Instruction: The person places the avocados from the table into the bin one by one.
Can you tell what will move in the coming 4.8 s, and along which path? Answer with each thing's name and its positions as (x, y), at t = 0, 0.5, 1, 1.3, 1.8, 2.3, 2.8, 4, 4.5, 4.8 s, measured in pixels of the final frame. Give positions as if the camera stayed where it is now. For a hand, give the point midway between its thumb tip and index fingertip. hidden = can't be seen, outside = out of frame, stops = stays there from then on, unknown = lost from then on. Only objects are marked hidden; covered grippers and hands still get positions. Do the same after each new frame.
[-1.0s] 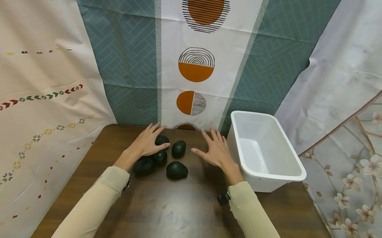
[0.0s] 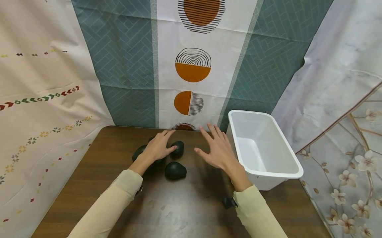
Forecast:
white plastic bin: (263, 150) (263, 150) (263, 150) (263, 150) (263, 150) (263, 150) (263, 150) (256, 148) (246, 146) (246, 147)
left hand: (174, 139) (178, 143) (182, 147) stops
right hand: (196, 138) (202, 137) (215, 136) (226, 135) (240, 133) (255, 132) (275, 136) (277, 139) (268, 135) (268, 135)

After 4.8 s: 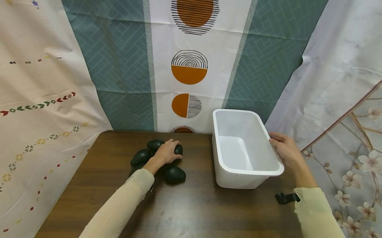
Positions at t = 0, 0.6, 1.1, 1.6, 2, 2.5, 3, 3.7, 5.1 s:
dark green avocado: (177, 151) (177, 151) (177, 151) (177, 152) (177, 152) (177, 151) (178, 152) (186, 146) (198, 136)
left hand: (180, 150) (180, 150) (179, 150) (179, 150) (179, 151) (179, 150) (179, 150) (188, 147) (200, 137)
right hand: (268, 136) (266, 136) (266, 137) (265, 138) (265, 144) stops

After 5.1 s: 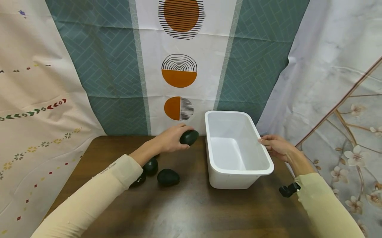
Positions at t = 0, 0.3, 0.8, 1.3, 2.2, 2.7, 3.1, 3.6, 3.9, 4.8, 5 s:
dark green avocado: (189, 138) (193, 135) (204, 132) (211, 135) (223, 143) (228, 147) (231, 145) (234, 141) (234, 139) (230, 142) (230, 142)
left hand: (191, 139) (195, 136) (205, 134) (213, 136) (223, 144) (230, 149) (233, 146) (236, 142) (234, 139) (230, 140) (229, 141)

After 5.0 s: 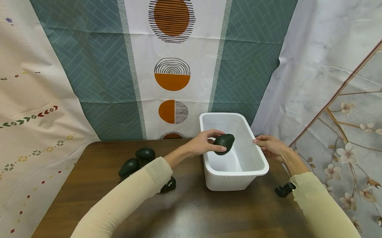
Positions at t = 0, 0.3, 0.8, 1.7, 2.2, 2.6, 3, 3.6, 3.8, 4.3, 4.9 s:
dark green avocado: (224, 143) (224, 145) (224, 145) (235, 172) stops
left hand: (224, 142) (224, 143) (223, 143) (220, 140) (211, 139) (205, 139) (200, 142) (193, 143) (191, 144) (185, 150) (178, 159)

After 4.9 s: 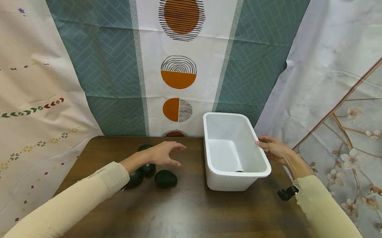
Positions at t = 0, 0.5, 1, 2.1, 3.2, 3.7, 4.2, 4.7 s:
dark green avocado: (166, 178) (166, 178) (166, 178) (167, 179) (167, 180) (167, 179) (169, 179) (173, 173)
left hand: (181, 157) (176, 165) (173, 172) (168, 181) (169, 182) (169, 182) (170, 181) (174, 175)

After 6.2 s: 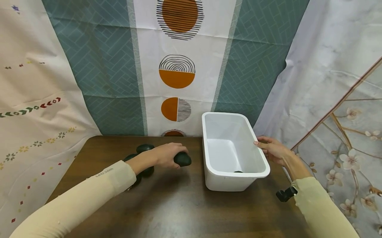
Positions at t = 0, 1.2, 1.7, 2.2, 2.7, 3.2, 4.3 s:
dark green avocado: (181, 159) (185, 146) (186, 145) (187, 145) (189, 143) (195, 141) (209, 145)
left hand: (183, 162) (187, 148) (188, 148) (189, 147) (190, 145) (197, 144) (210, 148)

